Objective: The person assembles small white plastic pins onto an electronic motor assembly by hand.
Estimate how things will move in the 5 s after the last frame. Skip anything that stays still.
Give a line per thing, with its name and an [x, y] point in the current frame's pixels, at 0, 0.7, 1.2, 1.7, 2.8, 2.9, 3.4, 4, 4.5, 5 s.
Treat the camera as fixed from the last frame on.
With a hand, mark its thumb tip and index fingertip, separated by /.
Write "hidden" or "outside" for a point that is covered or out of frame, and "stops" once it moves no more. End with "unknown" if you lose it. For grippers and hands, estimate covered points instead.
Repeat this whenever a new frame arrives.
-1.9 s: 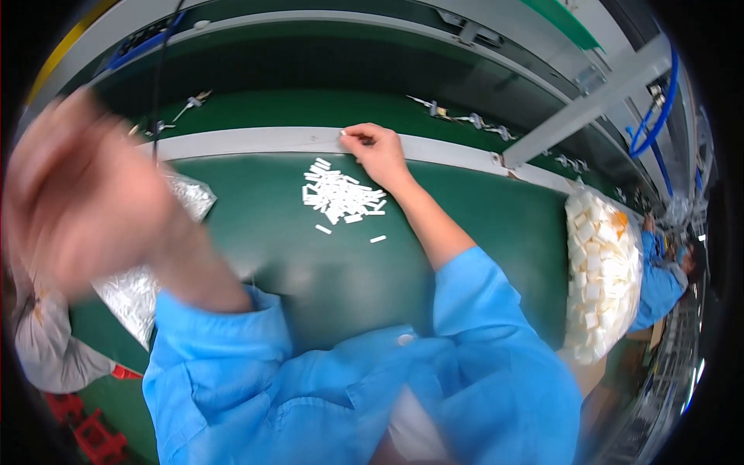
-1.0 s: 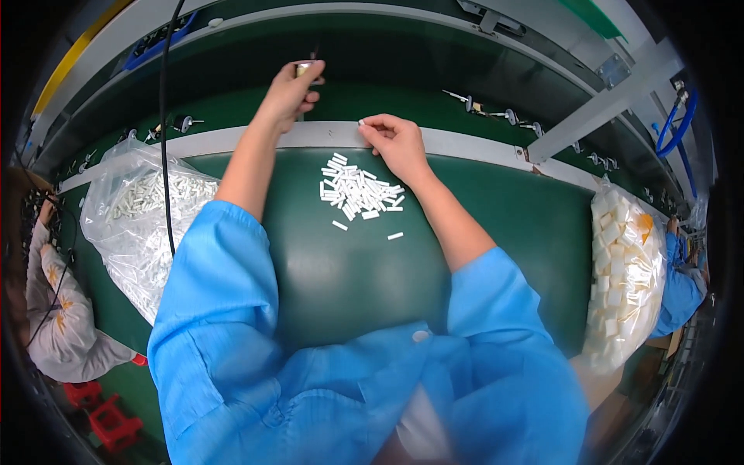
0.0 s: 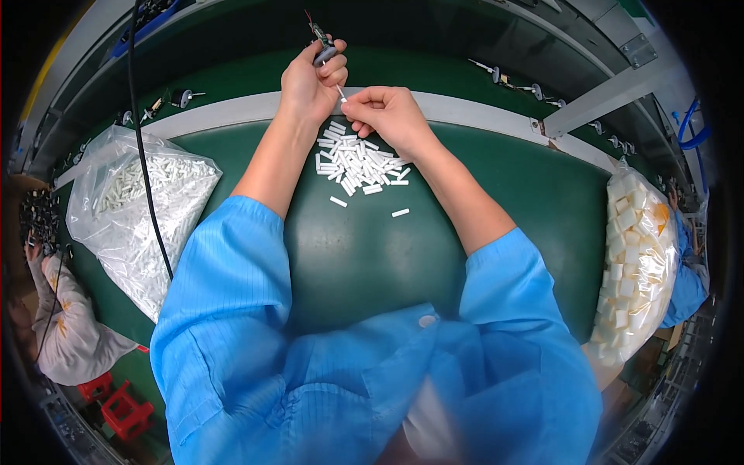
small motor assembly with shaft: [323, 46] [344, 60] [362, 43] [387, 59] stops
small motor assembly with shaft: [183, 98] [183, 98] [183, 98] hidden [307, 49] [308, 50] [331, 64] [357, 57] [370, 59] [370, 59]
small motor assembly with shaft: [152, 109] [152, 109] [152, 109] [152, 109] [152, 109] [152, 109] [152, 109] [152, 109] [211, 87] [330, 34]
white plastic pin: [344, 100] [364, 73] [362, 65] [360, 57] [360, 57] [360, 57] hidden hidden hidden hidden
white plastic pin: hidden hidden hidden [333, 131] [334, 102] [333, 103] [359, 72] [351, 64] [344, 57] [344, 57]
white plastic pin: hidden hidden hidden hidden hidden hidden hidden [345, 134] [346, 121] [356, 83]
left hand: [317, 42]/[327, 40] [338, 55]/[354, 51] [359, 39]/[356, 37] [248, 45]/[231, 48] [310, 39]/[319, 38] [310, 39]/[319, 38] [339, 56]/[362, 51] [362, 46]/[360, 41] [205, 84]/[201, 76] [338, 27]/[344, 28]
right hand: [343, 108]/[344, 110] [368, 82]/[370, 77] [353, 111]/[354, 104] [349, 129]/[351, 125] [341, 109]/[342, 111] [339, 110]/[341, 112] [370, 79]/[373, 74] [356, 133]/[357, 129] [354, 124]/[352, 116] [358, 90]/[358, 87]

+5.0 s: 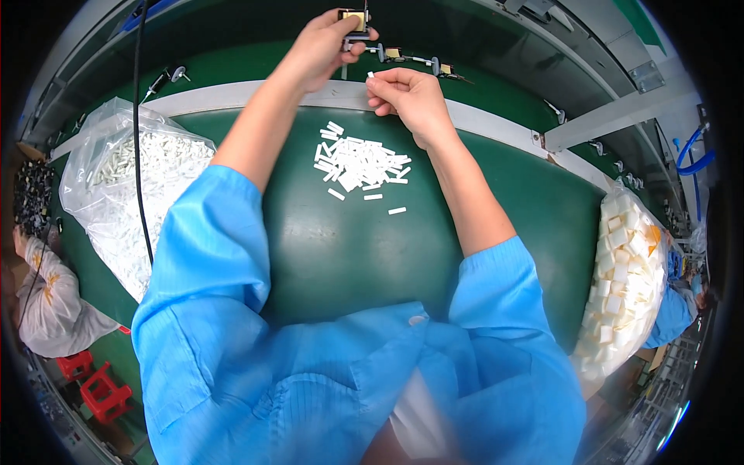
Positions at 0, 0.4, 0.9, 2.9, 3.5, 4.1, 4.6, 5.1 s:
small motor assembly with shaft: [355, 23] [339, 42] [348, 47] [490, 77] stops
small motor assembly with shaft: [178, 74] [178, 74] [178, 74] [223, 63] [354, 33] [353, 46] [366, 59] [400, 49]
white plastic pin: [371, 76] [363, 87] [363, 86] [388, 44] [388, 44] [388, 44] [388, 44] hidden
white plastic pin: hidden hidden hidden [341, 127] [363, 92] [369, 86] [383, 66] [382, 57]
left hand: [356, 20]/[362, 23] [334, 34]/[346, 35] [346, 39]/[362, 43] [219, 48]/[214, 45] [340, 24]/[339, 24] [351, 35]/[366, 40] [364, 49]/[373, 47] [392, 42]/[391, 37]
right hand: [369, 84]/[368, 82] [362, 95]/[363, 98] [365, 90]/[363, 96] [354, 129]/[349, 125] [365, 100]/[364, 98] [367, 92]/[369, 95] [387, 75]/[390, 72] [353, 114]/[353, 108]

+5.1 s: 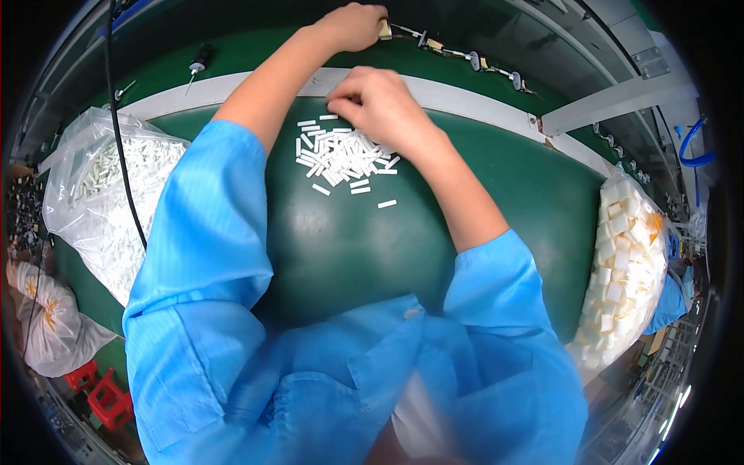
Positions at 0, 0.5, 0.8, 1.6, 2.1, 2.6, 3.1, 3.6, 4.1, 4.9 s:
small motor assembly with shaft: [201, 58] [233, 34] [258, 19] [332, 22] [347, 22] [382, 6] [405, 32] stops
small motor assembly with shaft: [121, 93] [121, 93] [121, 93] [121, 93] [121, 93] [121, 93] [121, 93] [157, 70] [291, 36] [291, 36]
small motor assembly with shaft: hidden hidden hidden hidden hidden hidden hidden hidden [280, 11] [246, 17]
white plastic pin: [329, 117] [328, 97] [342, 78] [347, 68] [365, 43] [370, 37] [377, 28] stops
left hand: [376, 24]/[374, 19] [248, 26]/[233, 12] [268, 21]/[268, 22] [331, 14]/[343, 14] [346, 22]/[362, 22] [373, 3]/[378, 5] outside [163, 71]/[163, 64] [279, 30]/[283, 7] [253, 19]/[248, 20]
right hand: [336, 102]/[335, 96] [335, 101]/[335, 93] [346, 84]/[347, 81] [349, 77]/[348, 79] [370, 54]/[369, 54] [377, 58]/[387, 53] [406, 55]/[410, 47] [358, 79]/[359, 75] [312, 114]/[313, 99] [330, 115]/[321, 109]

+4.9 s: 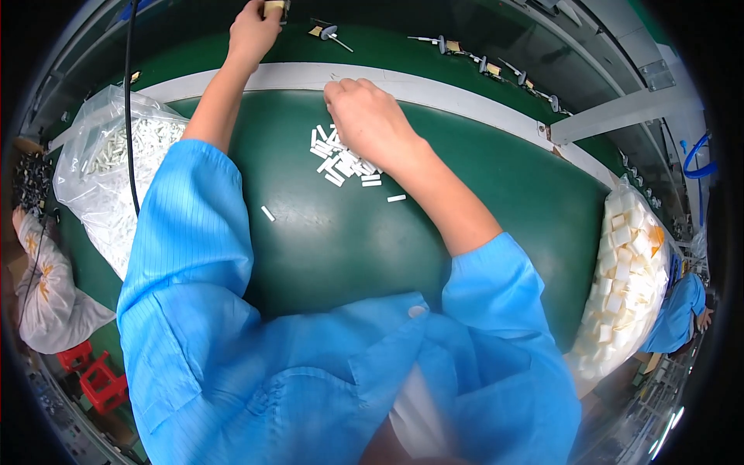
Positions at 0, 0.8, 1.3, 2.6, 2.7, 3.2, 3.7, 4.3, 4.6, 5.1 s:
small motor assembly with shaft: [324, 31] [324, 31] [324, 31] [324, 31] [324, 31] [414, 45] [418, 41] [424, 34] [345, 32] [350, 37]
small motor assembly with shaft: [274, 9] [334, 86] [373, 24] [363, 16] [357, 20] [390, 32] stops
white plastic pin: hidden [368, 85] [384, 68] hidden hidden [338, 20] [338, 20] hidden hidden hidden
left hand: [278, 14]/[273, 14] [312, 70]/[331, 69] [360, 23]/[375, 24] [351, 12]/[350, 9] [345, 17]/[348, 12] [417, 32]/[400, 31] [442, 52]/[441, 47] [453, 16]/[438, 18] [344, 18]/[349, 17] [351, 19]/[357, 20]
right hand: [347, 111]/[339, 104] [374, 88]/[374, 80] [380, 78]/[381, 79] [377, 90]/[381, 87] [380, 90]/[382, 86] [385, 85]/[388, 84] [384, 92]/[384, 86] [363, 112]/[362, 106] stops

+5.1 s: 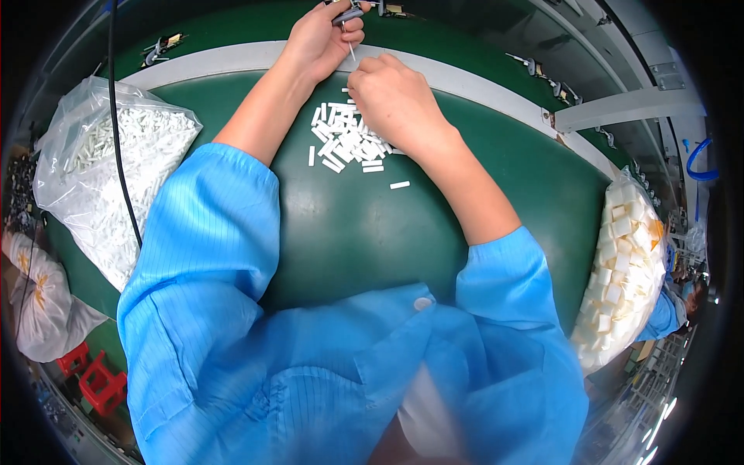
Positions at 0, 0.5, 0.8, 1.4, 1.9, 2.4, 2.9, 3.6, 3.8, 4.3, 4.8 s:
small motor assembly with shaft: [349, 12] [353, 6] outside [371, 14] [375, 3] [437, 23] stops
small motor assembly with shaft: [172, 41] [172, 41] [172, 41] [172, 41] [172, 41] [172, 41] [255, 11] [354, 0] [361, 4] [384, 7] [394, 0]
white plastic pin: [345, 91] [365, 55] [366, 62] [388, 33] [372, 19] [353, 3] [353, 3] hidden hidden hidden hidden
white plastic pin: hidden hidden hidden hidden hidden hidden hidden [371, 53] [374, 50] [405, 24] [397, 32]
left hand: outside [346, 1]/outside outside [361, 12]/[379, 11] outside [207, 15]/[220, 2] outside outside outside [379, 9]/[388, 4] [385, 1]/[394, 4]
right hand: [361, 93]/[362, 92] [367, 66]/[370, 57] [364, 73]/[364, 73] [386, 47]/[392, 39] [362, 100]/[363, 96] [367, 103]/[363, 101] [375, 100]/[363, 91] [366, 62]/[367, 63] [369, 58]/[369, 60] [403, 35]/[400, 36] [395, 52]/[399, 42]

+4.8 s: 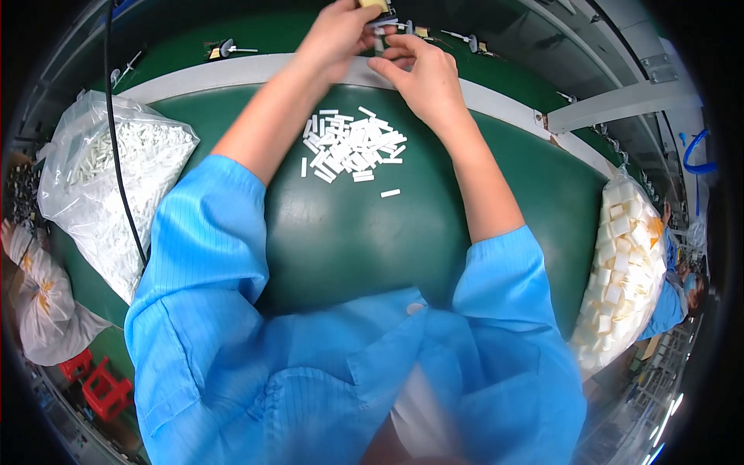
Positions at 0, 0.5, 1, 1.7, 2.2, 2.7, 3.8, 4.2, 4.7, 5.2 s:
small motor assembly with shaft: [378, 9] [368, 22] stops
small motor assembly with shaft: [221, 49] [221, 49] [258, 33] [334, 11] [334, 17] [351, 30] [368, 30] stops
small motor assembly with shaft: [131, 62] [131, 62] [131, 62] [131, 62] [131, 62] [131, 62] [178, 39] [318, 8] [333, 19] [336, 24]
white plastic pin: [379, 42] [368, 26] [356, 11] [356, 11] [356, 11] hidden hidden hidden hidden hidden
white plastic pin: [366, 112] [360, 109] [351, 82] [365, 55] [353, 62] [374, 44] [339, 25] stops
white plastic pin: hidden hidden hidden hidden hidden hidden [323, 116] [339, 97] [366, 60] [364, 63]
left hand: [374, 8]/[383, 11] outside [265, 25]/[244, 29] [330, 1]/[345, 8] [328, 4]/[340, 6] [352, 28]/[361, 25] [192, 28]/[185, 21] outside [332, 6]/[341, 7] [335, 7]/[345, 8]
right hand: [384, 59]/[388, 50] [370, 108]/[377, 107] [365, 83]/[360, 77] [365, 61]/[361, 63] [356, 68]/[352, 71] [378, 54]/[383, 48] [351, 114]/[346, 108] [344, 102]/[345, 98] [364, 69]/[367, 70] [362, 71]/[363, 72]

